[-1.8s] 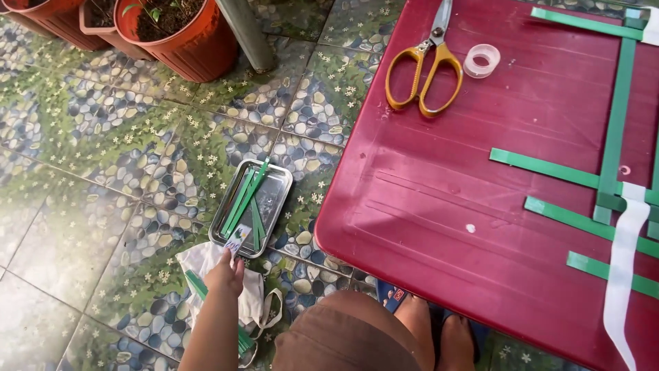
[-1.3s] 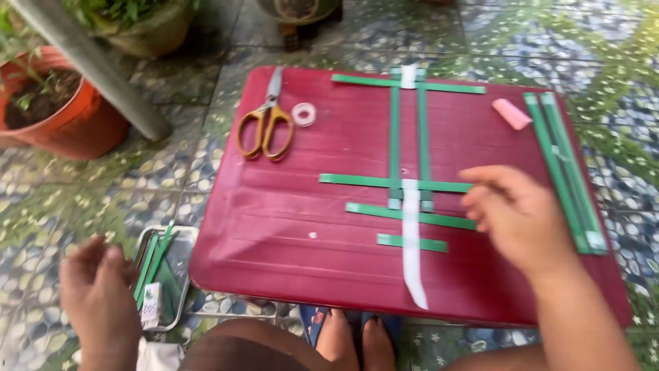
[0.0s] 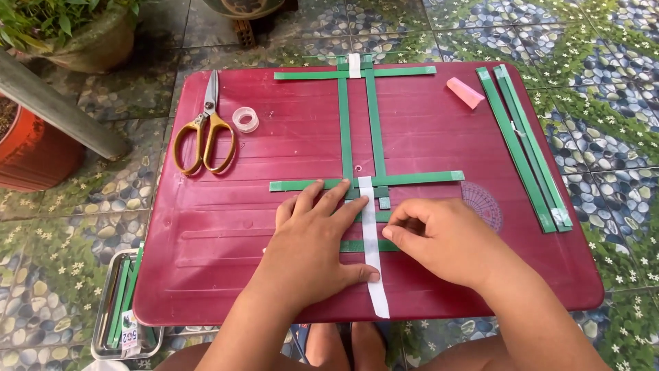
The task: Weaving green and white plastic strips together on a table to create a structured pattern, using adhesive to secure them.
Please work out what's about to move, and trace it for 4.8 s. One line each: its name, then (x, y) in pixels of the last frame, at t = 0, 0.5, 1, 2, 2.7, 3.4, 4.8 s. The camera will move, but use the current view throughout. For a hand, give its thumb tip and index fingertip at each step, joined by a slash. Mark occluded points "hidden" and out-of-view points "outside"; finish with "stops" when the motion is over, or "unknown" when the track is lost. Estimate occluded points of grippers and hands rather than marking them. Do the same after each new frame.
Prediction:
right hand: (390, 230)/(388, 237) (397, 222)/(375, 194) (392, 224)/(368, 192) (370, 243)/(371, 197) (372, 246)/(370, 193) (366, 246)/(404, 255) (377, 228)/(416, 248)

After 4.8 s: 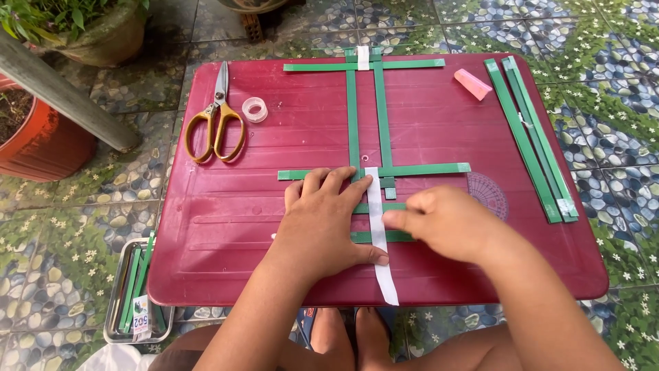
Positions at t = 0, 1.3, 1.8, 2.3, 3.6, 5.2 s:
green strip lattice with white ribbon: (370, 151) (373, 152) (371, 148) (370, 147) (412, 152) (287, 112)
left hand: (387, 261)/(368, 178) (391, 260)/(372, 178) (390, 257)/(370, 177) (386, 259)/(369, 179) (361, 241)/(393, 229) unknown
right hand: (382, 217)/(419, 237) (375, 233)/(413, 242) (377, 232)/(411, 245) (372, 233)/(406, 245) (527, 134)/(520, 162) (486, 144)/(433, 215)

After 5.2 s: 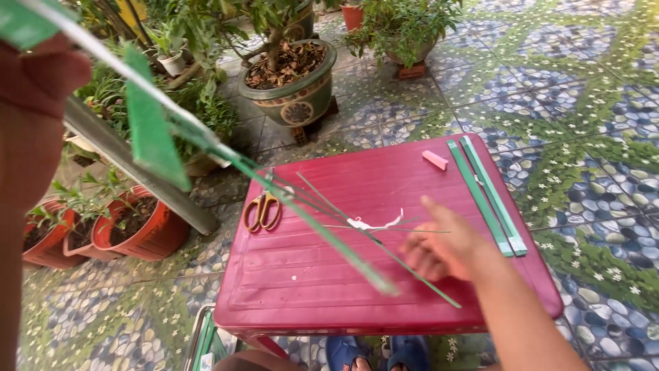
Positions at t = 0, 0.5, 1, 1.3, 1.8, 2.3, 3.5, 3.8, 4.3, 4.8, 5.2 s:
green strip lattice with white ribbon: (278, 191) (266, 254) (342, 262) (356, 263) (355, 253) (351, 254) (354, 258) (353, 259) (353, 253) (355, 257) (358, 258)
left hand: (62, 43)/(52, 15) (21, 114)/(35, 105) (266, 236)/(273, 234) (288, 239)/(294, 243) (314, 243)/(321, 247) (315, 229)/(321, 230) (356, 257)/(358, 252) (362, 253)/(362, 253) (344, 244)/(351, 239) (354, 265)/(356, 249) (356, 270)/(350, 260)
right hand: (422, 197)/(400, 250) (402, 203)/(394, 203) (411, 187)/(408, 190) (406, 188)/(403, 194) (401, 192)/(395, 196) (422, 187)/(408, 194) (375, 223)/(376, 215) (369, 230)/(369, 220) (347, 279)/(345, 281) (346, 308)/(341, 283) (348, 316)/(349, 308)

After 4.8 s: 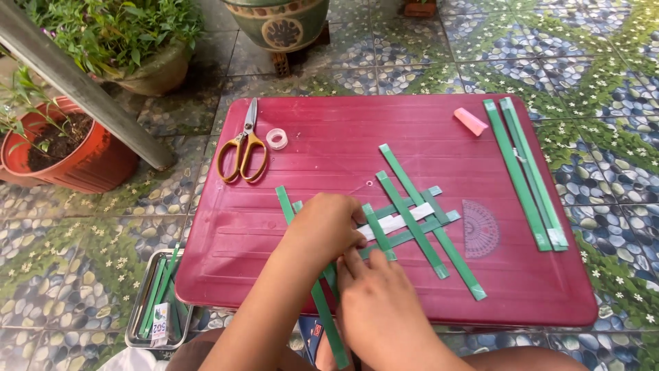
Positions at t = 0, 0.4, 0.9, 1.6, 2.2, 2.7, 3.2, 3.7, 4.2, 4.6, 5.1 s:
green strip lattice with white ribbon: (362, 233) (364, 233) (367, 235) (366, 234) (369, 234) (370, 234) (371, 234) (372, 237) (372, 241) (373, 242) (363, 247)
left hand: (360, 242)/(361, 222) (360, 247)/(353, 234) (369, 241)/(352, 230) (371, 229)/(364, 234) (378, 222)/(357, 231) (381, 222)/(367, 230) (384, 215)/(363, 225) (367, 215)/(360, 211) (358, 237)/(364, 206) (365, 225)/(367, 206) (372, 220)/(378, 195)
right hand: (348, 294)/(343, 263) (350, 304)/(350, 292) (347, 310)/(348, 299) (345, 312)/(350, 301) (343, 311)/(351, 301) (340, 315)/(352, 302) (342, 311)/(351, 302) (378, 239)/(378, 222) (382, 217)/(381, 215) (389, 214)/(389, 213) (361, 249)/(367, 264)

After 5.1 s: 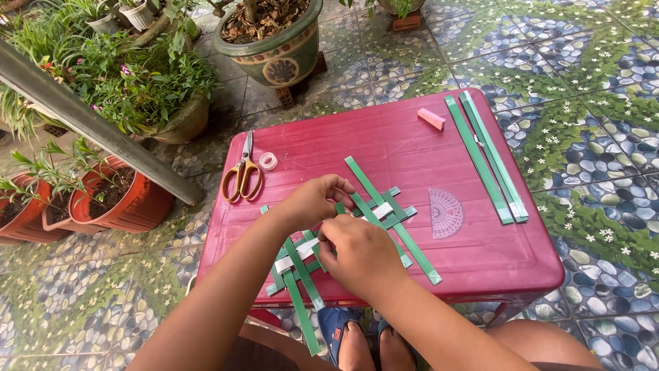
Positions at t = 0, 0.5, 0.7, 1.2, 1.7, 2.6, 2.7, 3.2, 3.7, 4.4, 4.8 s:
green strip lattice with white ribbon: (335, 237) (333, 241) (328, 240) (325, 242) (322, 241) (322, 244) (322, 244) (330, 241) (334, 239) (336, 238) (334, 229)
left hand: (347, 215)/(351, 194) (316, 232)/(315, 225) (308, 263)/(299, 248) (305, 267)/(300, 256) (292, 253)/(293, 253) (270, 271)/(274, 257) (272, 270)/(276, 258) (283, 267)/(283, 261) (290, 268)/(285, 263) (294, 268)/(286, 255) (285, 249)/(279, 225)
right hand: (324, 236)/(331, 248) (332, 247)/(327, 242) (365, 218)/(356, 208) (363, 228)/(349, 224) (363, 230)/(354, 227) (357, 233)/(353, 228) (356, 233)/(353, 227) (361, 232)/(358, 223) (366, 226)/(362, 220) (373, 223)/(365, 209) (404, 213)/(396, 198)

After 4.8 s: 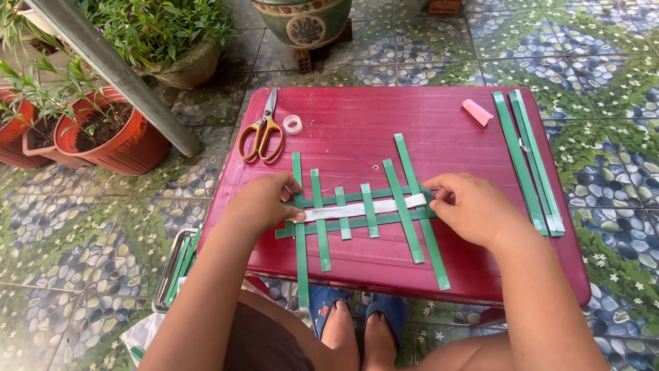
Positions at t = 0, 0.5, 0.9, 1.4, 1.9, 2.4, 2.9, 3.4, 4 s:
left hand: (300, 221)/(296, 195) (304, 212)/(305, 188) (305, 210)/(310, 192) (306, 209)/(308, 192) (307, 210)/(318, 192) (306, 210)/(322, 196) (308, 210)/(324, 201) (311, 212)/(320, 207) (308, 211)/(324, 201)
right hand: (437, 206)/(429, 189) (423, 222)/(423, 194) (422, 214)/(418, 196) (421, 210)/(419, 199) (417, 207)/(414, 199) stops

